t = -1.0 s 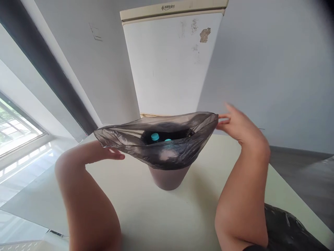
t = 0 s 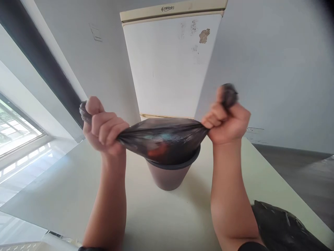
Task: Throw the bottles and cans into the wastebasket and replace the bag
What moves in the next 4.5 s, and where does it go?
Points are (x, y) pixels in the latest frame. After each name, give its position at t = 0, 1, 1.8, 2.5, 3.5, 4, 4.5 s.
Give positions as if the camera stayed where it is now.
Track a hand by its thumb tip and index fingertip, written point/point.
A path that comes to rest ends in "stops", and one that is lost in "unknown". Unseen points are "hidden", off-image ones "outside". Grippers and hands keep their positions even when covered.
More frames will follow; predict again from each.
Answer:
black trash bag filled with bottles and cans: (166, 141) (169, 146) (165, 149) (166, 143) (246, 175) (280, 188) (256, 185)
mauve plastic wastebasket: (170, 171) (170, 171) (170, 171) (170, 171) (168, 156) (169, 159) (170, 160)
left hand: (100, 99)/(124, 113) (167, 119)/(167, 118) (167, 122)/(153, 137) (152, 120)/(152, 118) (156, 120)/(156, 126) (163, 130)/(157, 127) (165, 136)/(156, 127)
right hand: (217, 99)/(220, 103) (169, 131)/(178, 124) (168, 130)/(163, 134) (179, 131)/(180, 128) unknown

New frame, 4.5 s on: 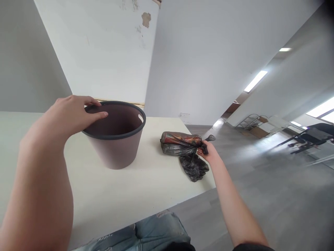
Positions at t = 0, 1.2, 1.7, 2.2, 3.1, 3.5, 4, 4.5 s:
black trash bag filled with bottles and cans: (182, 144) hidden (193, 133) stops
empty black trash bag: (194, 167) (177, 144) (98, 74) (112, 78) (139, 110) (130, 107) (139, 99) (127, 93)
mauve plastic wastebasket: (117, 135) (121, 141) stops
left hand: (110, 115)/(98, 107) (108, 107)/(99, 95) unknown
right hand: (200, 141)/(204, 144) (186, 147)/(186, 145) (110, 86)/(121, 87) (168, 82)/(164, 90) (149, 84)/(143, 93) (159, 82)/(158, 79) (167, 77)/(162, 85) (174, 78)/(172, 87)

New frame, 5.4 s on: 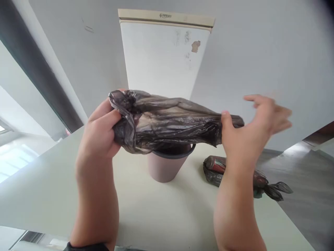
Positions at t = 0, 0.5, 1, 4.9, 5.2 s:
empty black trash bag: (164, 124) (209, 153) (213, 169) hidden hidden
left hand: (131, 108)/(135, 100) (248, 222)/(265, 168) (229, 181)/(263, 153) (119, 175)/(117, 165) (119, 176)/(117, 166)
right hand: (223, 113)/(236, 99) (168, 159)/(166, 144) unknown

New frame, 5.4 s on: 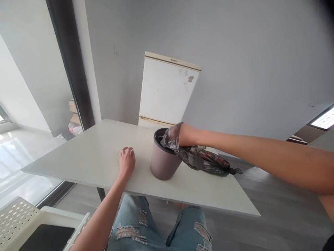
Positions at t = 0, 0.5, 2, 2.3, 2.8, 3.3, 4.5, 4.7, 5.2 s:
empty black trash bag: (175, 139) (170, 143) (172, 151) (168, 152) (167, 152) (162, 151) (233, 178) (235, 180) (235, 180)
mauve plastic wastebasket: (165, 157) (165, 157) (165, 157) (168, 157) (167, 157) (162, 154) (231, 180) stops
left hand: (132, 151)/(132, 148) (159, 144)/(163, 139) (164, 163)/(157, 142) (162, 166)/(157, 146) (157, 169)/(154, 150) (155, 168)/(152, 155) (153, 162)/(147, 168) (153, 162)/(146, 167) (155, 164)/(145, 165)
right hand: (172, 140)/(174, 142) (160, 139)/(158, 140) (195, 156)/(194, 146) (186, 163)/(184, 165) (189, 135)/(173, 141) (190, 151)/(184, 148) (243, 180)/(247, 175) (264, 196)/(281, 192) (173, 169)/(174, 174)

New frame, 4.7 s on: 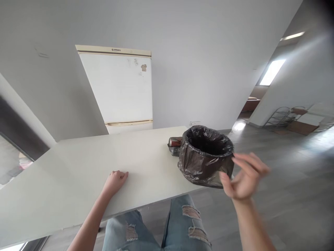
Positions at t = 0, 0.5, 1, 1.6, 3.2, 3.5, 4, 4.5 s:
black trash bag filled with bottles and cans: (175, 145) (175, 145) (175, 145) (175, 145) (175, 145) (189, 152) (157, 151) (149, 150)
empty black trash bag: (206, 156) (206, 156) (206, 156) (200, 156) (182, 126) stops
mauve plastic wastebasket: (205, 159) (205, 159) (205, 159) (199, 159) (182, 129) stops
left hand: (127, 172)/(120, 181) (128, 174)/(116, 180) (126, 173)/(114, 182) (127, 173)/(115, 180) (126, 173)/(115, 181) (126, 173)/(116, 181) (127, 172)/(116, 180) (140, 165)/(141, 160)
right hand: (221, 170)/(231, 162) (150, 170)/(152, 175) (146, 171)/(151, 177) (199, 161)/(198, 157) (212, 129)/(210, 125) (201, 153)/(201, 153) (150, 179)/(144, 173) (158, 163)/(156, 155)

